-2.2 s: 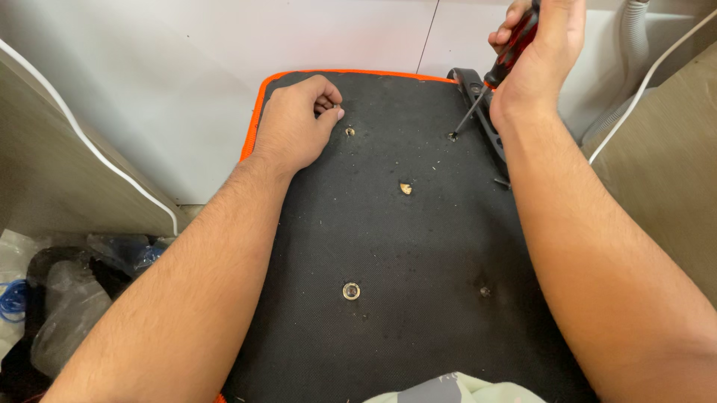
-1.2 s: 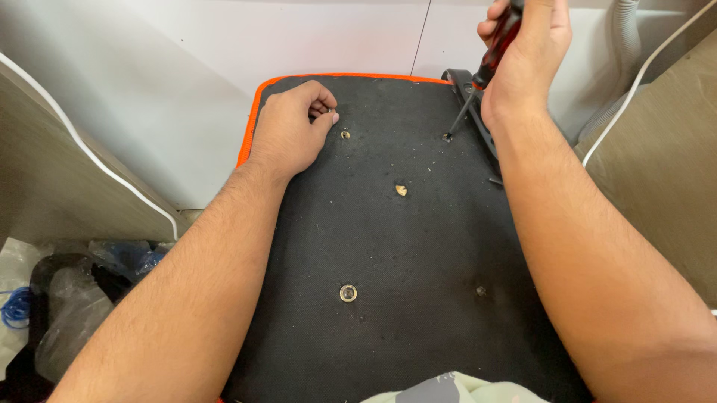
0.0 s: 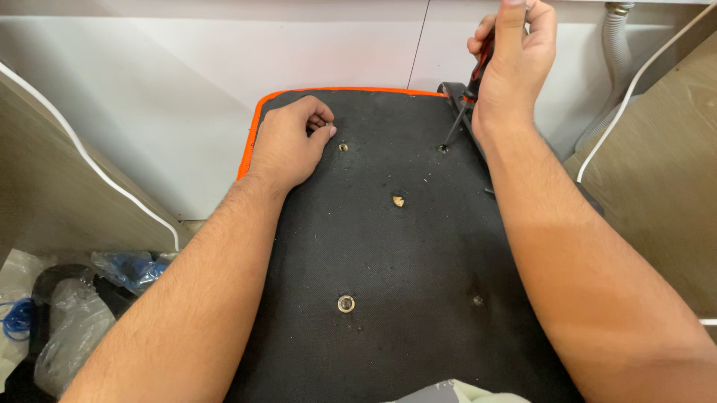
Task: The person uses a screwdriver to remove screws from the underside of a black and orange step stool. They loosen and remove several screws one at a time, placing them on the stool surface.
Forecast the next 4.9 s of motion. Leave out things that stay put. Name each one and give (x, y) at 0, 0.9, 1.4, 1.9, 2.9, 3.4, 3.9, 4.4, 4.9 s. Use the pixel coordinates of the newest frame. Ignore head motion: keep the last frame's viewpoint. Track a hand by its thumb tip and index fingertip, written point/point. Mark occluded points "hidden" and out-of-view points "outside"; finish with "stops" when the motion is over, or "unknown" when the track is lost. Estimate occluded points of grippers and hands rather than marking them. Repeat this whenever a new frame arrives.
red and black screwdriver: (476, 78) (475, 78) (487, 79) (461, 80) (487, 87) (489, 91) (482, 86) (497, 90) (490, 88)
right hand: outside/(503, 15) (523, 8)/(503, 21) (463, 84)/(472, 73) (446, 115)/(452, 104) (455, 119)/(463, 110) (456, 118)/(468, 107) (457, 118)/(464, 108) (459, 117)/(467, 101) (458, 119)/(470, 114)

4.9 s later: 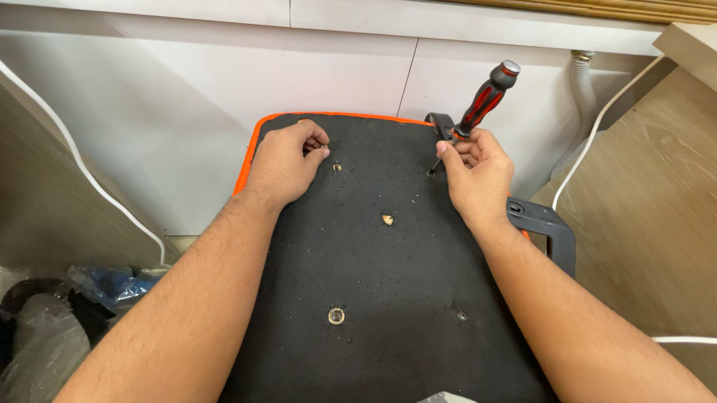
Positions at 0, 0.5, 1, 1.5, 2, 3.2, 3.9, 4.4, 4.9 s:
right hand: (442, 145)/(453, 141) (443, 144)/(456, 133) (445, 145)/(454, 129) (447, 148)/(461, 119) (446, 145)/(461, 124) (441, 151)/(452, 130) (437, 145)/(446, 134) (441, 144)/(452, 127) (444, 143)/(455, 121)

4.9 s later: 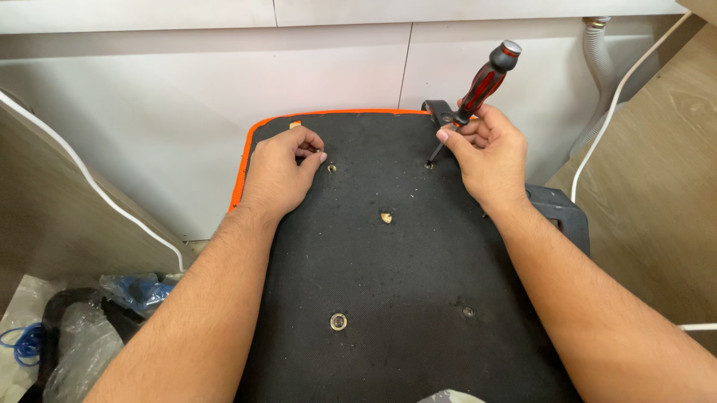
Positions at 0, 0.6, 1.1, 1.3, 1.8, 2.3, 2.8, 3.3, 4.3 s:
red and black screwdriver: (469, 106) (472, 108) (468, 105) (470, 107) (475, 106) (470, 100) (481, 117) (449, 130) (413, 140)
small black screw: (429, 163) (429, 165) (429, 164) (430, 163) (430, 162) (430, 161) (429, 164) (375, 175) (340, 165)
left hand: (321, 156)/(318, 152) (323, 157)/(320, 153) (323, 156)/(320, 154) (322, 156)/(319, 154) (321, 157)/(320, 152) (330, 161)/(327, 154) (328, 165)/(328, 155) (322, 162)/(330, 157) (334, 169)/(340, 157)
right hand: (444, 132)/(453, 108) (444, 133)/(454, 107) (443, 133)/(452, 109) (444, 134)/(453, 109) (447, 129)/(459, 106) (445, 130)/(457, 101) (442, 127)/(460, 106) (409, 129)/(414, 125) (398, 133)/(399, 133)

